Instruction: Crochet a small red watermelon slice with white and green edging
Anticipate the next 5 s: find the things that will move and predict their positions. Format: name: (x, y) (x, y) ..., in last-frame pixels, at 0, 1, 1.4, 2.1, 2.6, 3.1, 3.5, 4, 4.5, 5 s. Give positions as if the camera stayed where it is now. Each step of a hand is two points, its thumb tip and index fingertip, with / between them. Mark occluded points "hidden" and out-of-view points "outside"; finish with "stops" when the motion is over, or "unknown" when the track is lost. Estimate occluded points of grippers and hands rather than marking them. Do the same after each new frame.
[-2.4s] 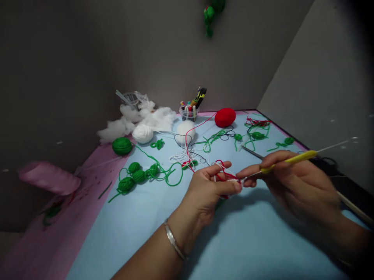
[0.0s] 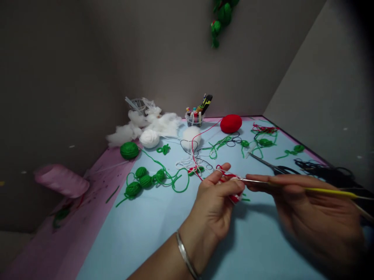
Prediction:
yellow-handled crochet hook: (318, 191) (304, 185) (302, 216) (304, 209) (304, 188) (302, 196) (310, 194) (326, 212) (335, 217) (325, 186)
red crochet piece with white edging: (235, 191) (229, 184) (228, 187) (236, 186) (257, 195) (254, 190) (257, 185) (251, 180) (254, 189) (248, 186)
red yarn strand: (195, 165) (196, 161) (196, 161) (199, 155) (201, 154) (200, 153) (202, 151) (200, 152) (209, 161) (199, 154)
white yarn strand: (222, 173) (215, 174) (216, 176) (217, 169) (219, 160) (220, 165) (222, 158) (221, 166) (214, 174) (206, 160)
left hand: (248, 184)/(228, 165) (243, 185)/(229, 170) (234, 188)/(232, 175) (254, 181)/(221, 160) (238, 158)/(232, 163) (235, 171)/(227, 163) (245, 168)/(225, 152) (241, 170)/(230, 166) (193, 144)/(197, 148) (241, 176)/(242, 173)
right hand: (276, 182)/(269, 179) (263, 185)/(251, 183) (256, 206)/(239, 193) (264, 194)/(249, 185) (262, 184)/(257, 178) (265, 185)/(255, 186) (268, 182)/(260, 180) (285, 196)/(267, 185) (280, 196)/(263, 190) (283, 179)/(265, 179)

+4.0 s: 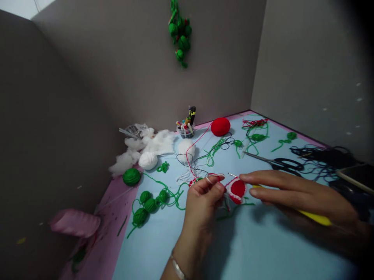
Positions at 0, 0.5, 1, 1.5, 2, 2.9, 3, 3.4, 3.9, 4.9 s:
yellow-handled crochet hook: (304, 213) (313, 217) (298, 187) (288, 176) (296, 207) (296, 170) (290, 168) (302, 179) (305, 172) (299, 180)
red crochet piece with white edging: (237, 191) (242, 199) (238, 196) (236, 197) (239, 191) (257, 163) (257, 162) (264, 189) (279, 188) (282, 209)
red yarn strand: (191, 170) (198, 178) (191, 171) (190, 172) (192, 177) (198, 182) (195, 175) (195, 174) (195, 175) (199, 190)
white yarn strand: (210, 180) (205, 190) (199, 175) (198, 176) (246, 216) (241, 183) (234, 180) (230, 179) (239, 183) (260, 222)
left hand: (229, 181)/(222, 176) (179, 167)/(187, 167) (233, 186)/(233, 182) (231, 179)/(229, 187) (255, 188)/(242, 195) (235, 180)/(250, 196) (224, 178)/(228, 187) (239, 192)/(228, 170) (252, 195)/(238, 175) (272, 207)/(260, 197)
right hand: (271, 201)/(249, 194) (266, 202)/(249, 200) (263, 186)/(249, 187) (260, 178)/(245, 178) (257, 195)/(243, 191) (265, 177)/(272, 174) (269, 177)/(277, 174) (275, 191)/(291, 197) (285, 185)/(304, 195) (286, 193)/(300, 205)

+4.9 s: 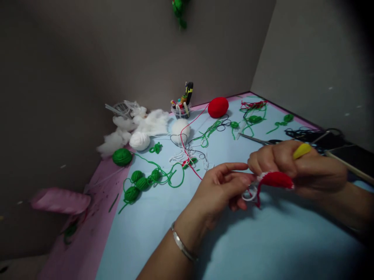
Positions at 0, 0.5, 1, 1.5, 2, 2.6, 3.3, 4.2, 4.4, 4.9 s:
yellow-handled crochet hook: (300, 152) (298, 152) (296, 153) (297, 157) (303, 154) (304, 154) (309, 167) (276, 155) (295, 172) (269, 193)
red crochet piece with white edging: (276, 181) (284, 196) (295, 213) (283, 218) (284, 212) (277, 209) (243, 189) (235, 181) (233, 180) (237, 182)
red yarn strand: (192, 166) (187, 165) (190, 165) (188, 161) (188, 156) (189, 159) (187, 152) (183, 149) stops
white yarn strand: (250, 194) (247, 200) (259, 191) (241, 185) (249, 183) (246, 173) (230, 157) (213, 158) (210, 156) (204, 158)
left hand: (267, 179)/(252, 172) (253, 197)/(237, 181) (251, 193)/(252, 190) (248, 177)/(238, 176) (252, 180)/(237, 170) (240, 178)/(250, 179) (264, 176)/(231, 150) (252, 169)/(194, 144) (243, 165)/(192, 144) (253, 170)/(194, 144)

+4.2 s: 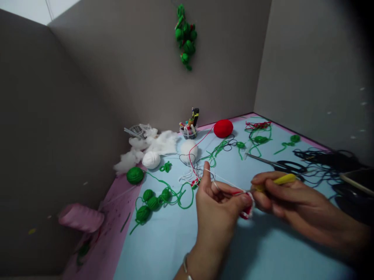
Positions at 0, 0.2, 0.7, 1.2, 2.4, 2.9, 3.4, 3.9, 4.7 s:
yellow-handled crochet hook: (279, 180) (297, 199) (279, 219) (298, 219) (271, 189) (279, 205) (312, 216) (307, 197) (276, 185)
red crochet piece with white edging: (245, 205) (243, 203) (247, 206) (241, 209) (240, 207) (239, 202) (232, 211) (226, 207) (233, 213)
white yarn strand: (222, 180) (219, 178) (214, 179) (217, 185) (218, 180) (217, 176) (217, 182) (218, 181) (229, 187)
left hand: (258, 193)/(204, 165) (249, 189)/(202, 165) (259, 195)/(204, 165) (255, 204)/(218, 171) (255, 193)/(209, 167) (250, 190)/(205, 163) (248, 206)/(219, 166) (242, 204)/(220, 167) (257, 214)/(228, 170)
right hand: (265, 181)/(253, 186) (272, 200)/(259, 205) (256, 208)/(243, 199) (271, 215)/(251, 202) (258, 187)/(250, 186) (248, 198)/(241, 193) (270, 217)/(254, 210) (276, 200)/(263, 193) (267, 185)/(259, 191)

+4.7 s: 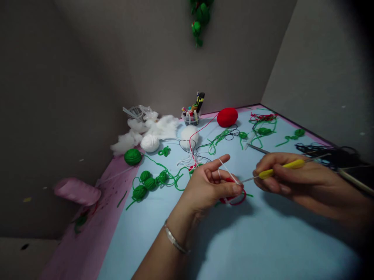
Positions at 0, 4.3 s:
yellow-handled crochet hook: (280, 169) (268, 163)
red crochet piece with white edging: (229, 194) (248, 172)
white yarn strand: (228, 171) (220, 147)
left hand: (257, 195)/(228, 156) (180, 176)/(180, 168)
right hand: (272, 168)/(259, 175) (248, 165)/(250, 168)

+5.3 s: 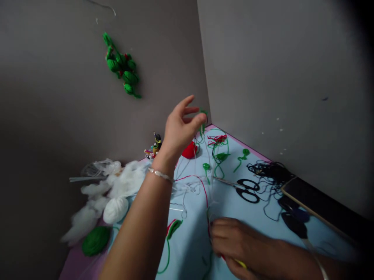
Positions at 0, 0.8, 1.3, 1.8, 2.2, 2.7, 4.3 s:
yellow-handled crochet hook: (240, 264) hidden hidden (256, 221) (247, 222) (245, 228) (237, 235)
red crochet piece with white edging: hidden hidden hidden (248, 244) (233, 243) (235, 249) (205, 264)
red yarn strand: (205, 191) (205, 191) (205, 191) (205, 191) (205, 191) (207, 203) (196, 215)
white yarn strand: (190, 187) (190, 187) (190, 187) (190, 187) (217, 202) (220, 221) (213, 219)
green yarn strand: (203, 123) (161, 254) (157, 253) (147, 219) (148, 226) stops
left hand: (203, 116)/(198, 101) (153, 267)/(152, 262) (211, 276)/(206, 279) (143, 233)/(138, 210) (231, 250)/(223, 226) (208, 242)/(207, 245) (213, 250)/(204, 231)

